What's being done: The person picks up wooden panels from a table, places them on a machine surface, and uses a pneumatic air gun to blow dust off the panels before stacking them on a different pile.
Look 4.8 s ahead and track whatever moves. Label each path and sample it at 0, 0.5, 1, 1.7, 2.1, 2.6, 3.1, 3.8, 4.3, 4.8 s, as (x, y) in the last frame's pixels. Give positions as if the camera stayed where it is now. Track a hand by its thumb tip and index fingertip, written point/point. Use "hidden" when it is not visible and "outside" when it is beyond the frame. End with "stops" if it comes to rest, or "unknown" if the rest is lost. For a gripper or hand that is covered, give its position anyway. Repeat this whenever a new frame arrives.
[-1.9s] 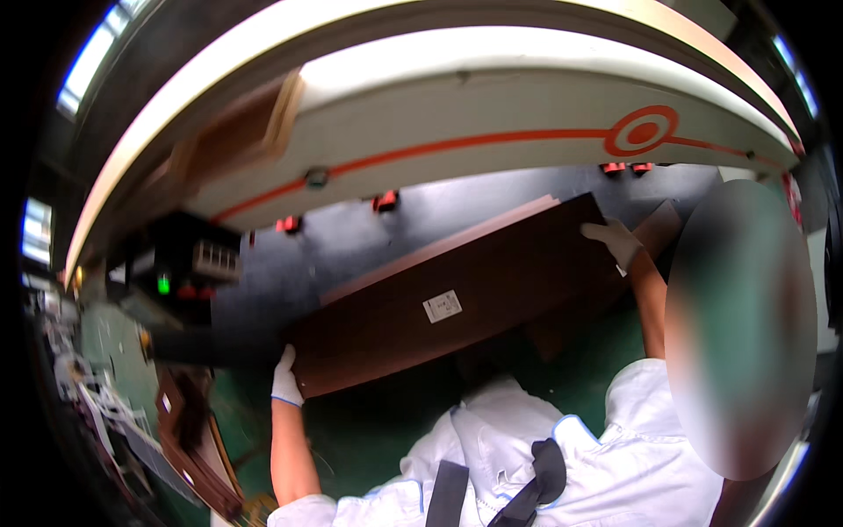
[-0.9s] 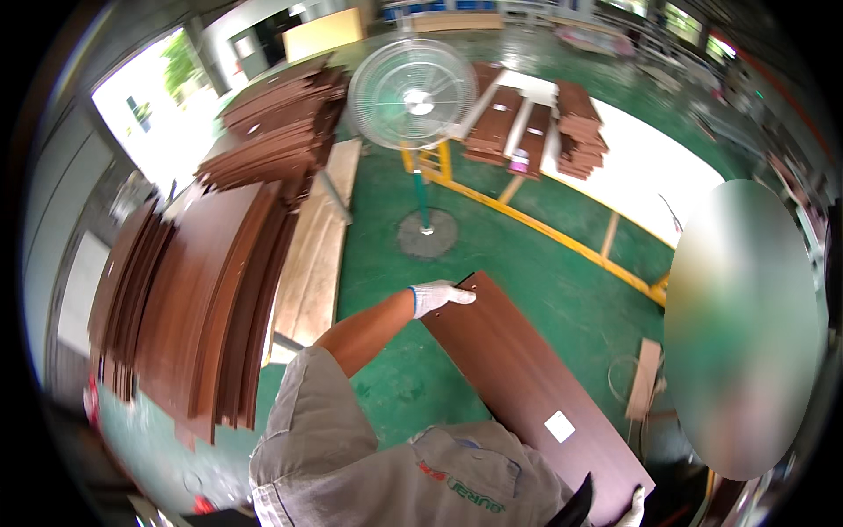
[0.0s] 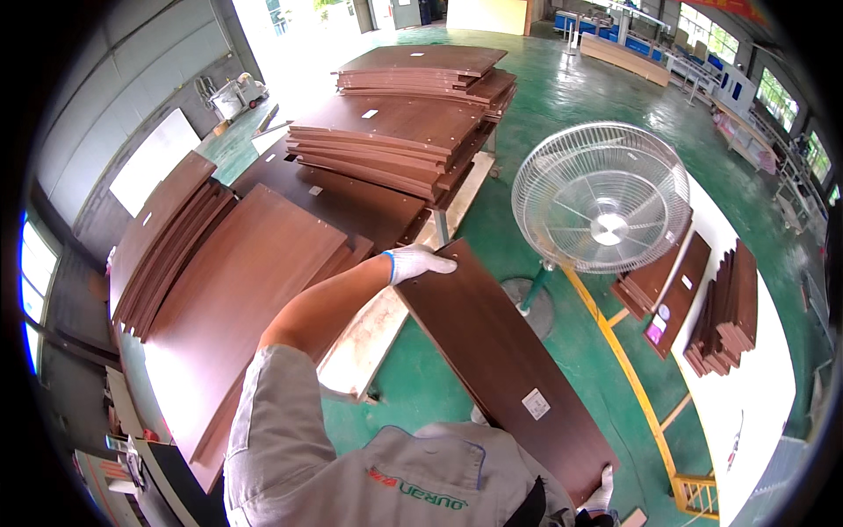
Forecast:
long brown wooden panel: (511, 373) (437, 256) (349, 201) hidden hidden hidden hidden hidden hidden hidden
left hand: (457, 266)/(454, 269) (379, 191)/(381, 198) (308, 190)/(296, 184) (477, 302)/(469, 290) (517, 449)/(518, 443) outside outside outside outside outside
right hand: (610, 468)/(593, 458) (566, 355)/(552, 355) (418, 218)/(429, 233) (511, 514)/(505, 517) outside outside outside unknown

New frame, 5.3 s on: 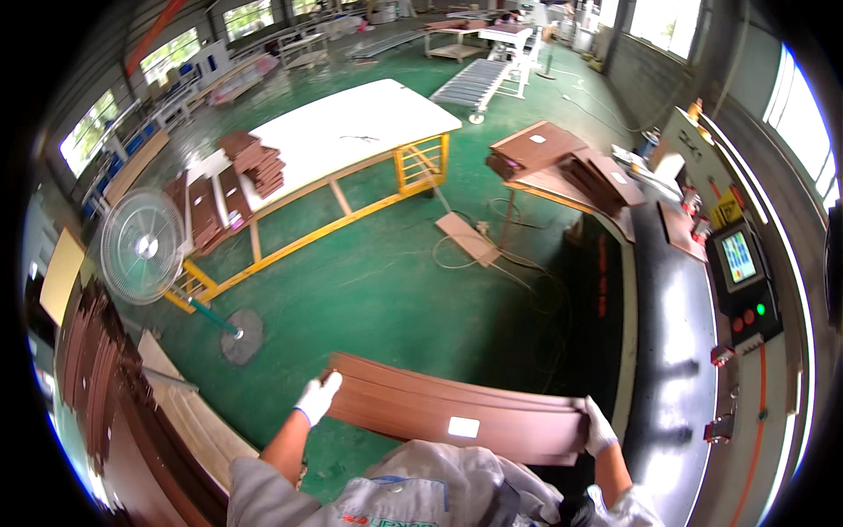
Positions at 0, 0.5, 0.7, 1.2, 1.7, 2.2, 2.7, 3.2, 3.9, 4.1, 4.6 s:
long brown labelled panel: (454, 419) (288, 381) (241, 351) (143, 353) (125, 433) (104, 415) hidden hidden hidden hidden hidden
left hand: (337, 376)/(336, 388) (216, 388)/(226, 402) (183, 356)/(193, 377) (107, 377)/(119, 399) (112, 450)/(114, 466) (129, 370)/(120, 371) (280, 329)/(290, 319) (458, 205)/(452, 200) (492, 184)/(469, 174) (494, 181)/(470, 171) (491, 184)/(485, 189)
right hand: (586, 401)/(573, 408) (406, 316)/(406, 329) (353, 292)/(354, 309) (203, 295)/(208, 296) (125, 379)/(138, 377) (220, 337)/(234, 335) (363, 325)/(376, 333) (489, 292)/(501, 300) (552, 155)/(563, 149) (565, 148)/(581, 151) (554, 145)/(554, 153)

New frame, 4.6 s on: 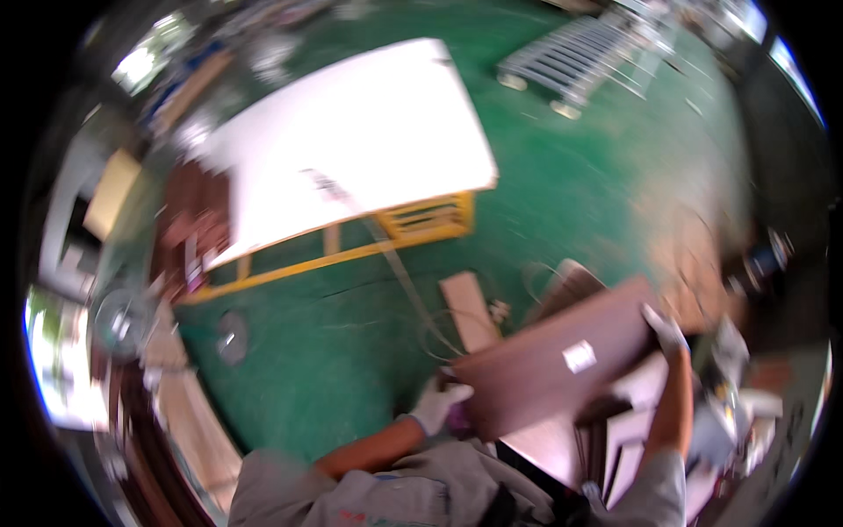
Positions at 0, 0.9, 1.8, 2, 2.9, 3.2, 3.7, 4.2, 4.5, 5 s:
stack of wide brown panels: (560, 360) (353, 421) (161, 410) (142, 401) (120, 418) (128, 422) (108, 410) stops
stack of long brown panels: (172, 260) (172, 260) (172, 260) (172, 260) (172, 260) (172, 260) (172, 260) (172, 260) (169, 241) (163, 249)
left hand: (467, 389)/(465, 375) (309, 421)/(313, 413) (161, 428)/(167, 428) (139, 412)/(145, 412) (123, 438)/(123, 441) (122, 427)/(119, 424) (169, 341)/(176, 340) (225, 296)/(230, 303) (193, 299)/(205, 298) (189, 297)/(196, 303)
right hand: (645, 308)/(641, 305) (479, 388)/(480, 346) (207, 362)/(211, 354) (184, 359)/(193, 357) (124, 409)/(135, 399) (151, 404)/(160, 392) (205, 364)/(216, 366) (225, 293)/(239, 291) (205, 293)/(219, 292) (206, 262)/(216, 272)

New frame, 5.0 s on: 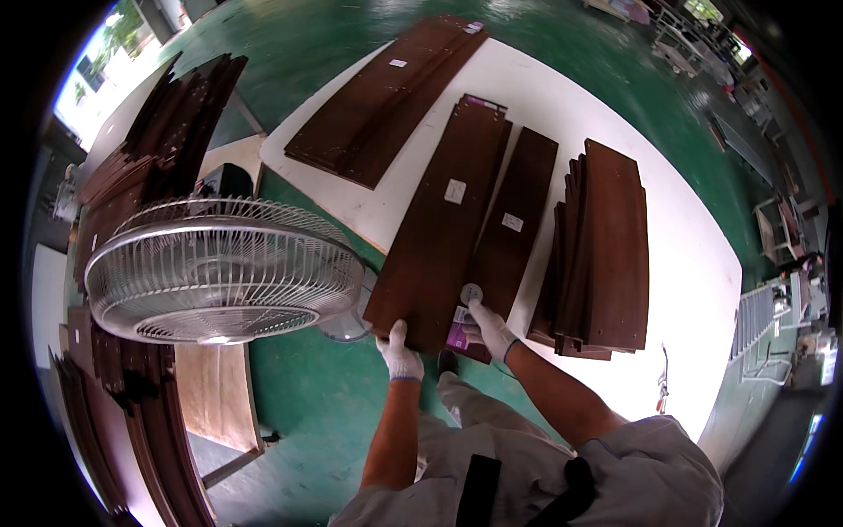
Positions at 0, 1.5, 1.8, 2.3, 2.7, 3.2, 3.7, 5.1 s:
stack of long brown panels: (441, 224) outside hidden hidden hidden (59, 374) (71, 347) (70, 339)
left hand: (400, 325)/(385, 315) outside outside outside (112, 435)/(121, 418) (106, 409)/(105, 402) (103, 369)/(119, 363) (72, 411)/(69, 399)
right hand: (474, 300)/(465, 311) (332, 443)/(318, 434) (151, 441)/(153, 429) (96, 426)/(106, 410) (84, 357)/(94, 365) (94, 316)/(100, 306) (94, 264)/(106, 282) (249, 385)/(263, 395)

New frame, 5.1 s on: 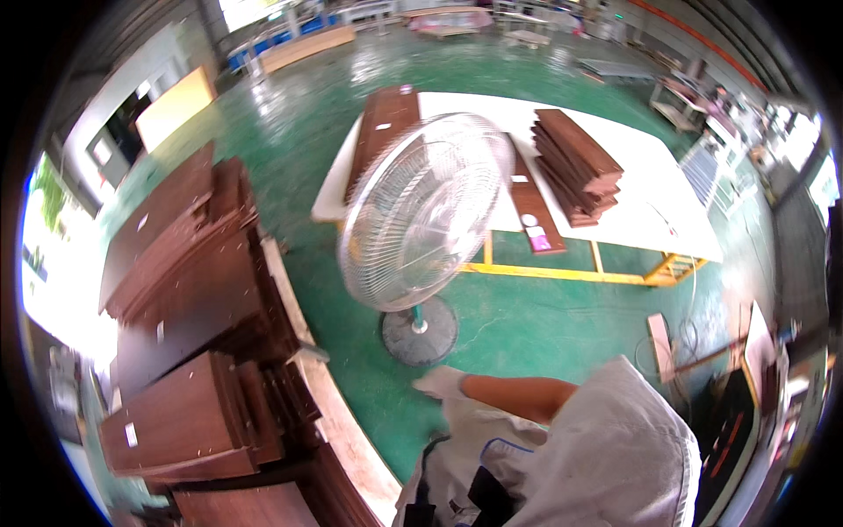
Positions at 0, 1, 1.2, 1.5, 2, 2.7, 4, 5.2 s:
pneumatic air gun: (665, 221) (665, 221) (665, 221) (665, 221) (665, 221) (665, 221) (730, 509) (710, 521)
pair of small brown panels: hidden (777, 433) (777, 433) (777, 433) (777, 433) (777, 433) (777, 433) (737, 497)
left hand: outside/(181, 521) (655, 351)/(657, 340) (685, 343)/(685, 334) (733, 373)/(734, 375) (705, 381)/(697, 377) (658, 260)/(651, 269) (746, 460)/(741, 459) (732, 504)/(739, 494)
right hand: (413, 388)/(427, 395) (699, 403)/(691, 410) (699, 416)/(690, 425) (689, 452)/(681, 455) (705, 463)/(700, 467) (712, 425)/(709, 427) (726, 502)/(725, 503) (715, 513)/(704, 518)

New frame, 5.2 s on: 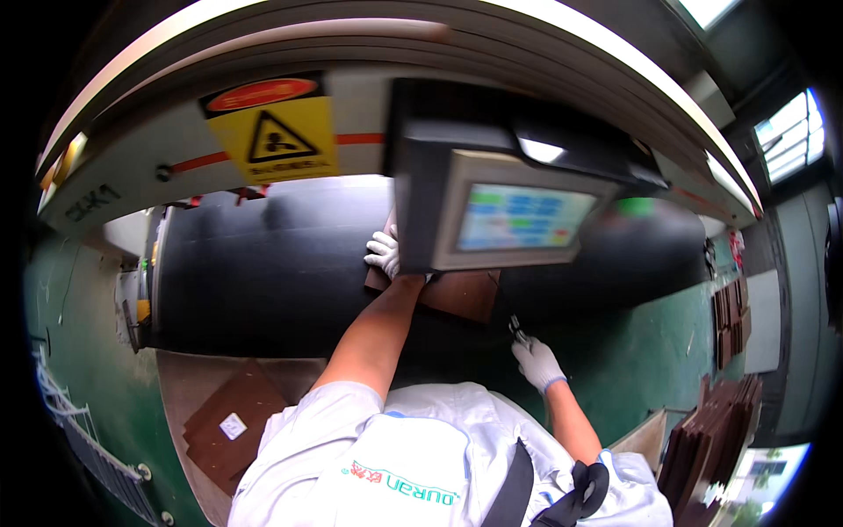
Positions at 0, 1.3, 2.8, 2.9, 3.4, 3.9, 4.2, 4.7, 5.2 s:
pneumatic air gun: (516, 329) (270, 364) (296, 297) (293, 314) (286, 230) (321, 287) (436, 345) (562, 331) (580, 297)
pair of small brown panels: (445, 287) (563, 269) stops
small brown labelled panel: (234, 424) (235, 423) (264, 279) (266, 278) (252, 217) (261, 223) (261, 223) (261, 223) hidden
small brown labelled panel: hidden (255, 464) (227, 281) (227, 266) (220, 220) (217, 225) (217, 225) (217, 225) hidden
left hand: (440, 255)/(399, 230) (236, 443)/(210, 448) (242, 343)/(230, 306) (242, 325)/(231, 290) (228, 263)/(221, 233) (215, 222)/(208, 206) (178, 172)/(177, 162) (374, 254)/(370, 255) (513, 274)/(495, 263)
right hand: (513, 350)/(516, 351) (286, 397)/(296, 383) (301, 334)/(312, 290) (304, 338)/(316, 284) (287, 260)/(305, 219) (323, 311)/(342, 307) (427, 362)/(441, 366) (544, 338)/(546, 345) (565, 314)/(579, 317)

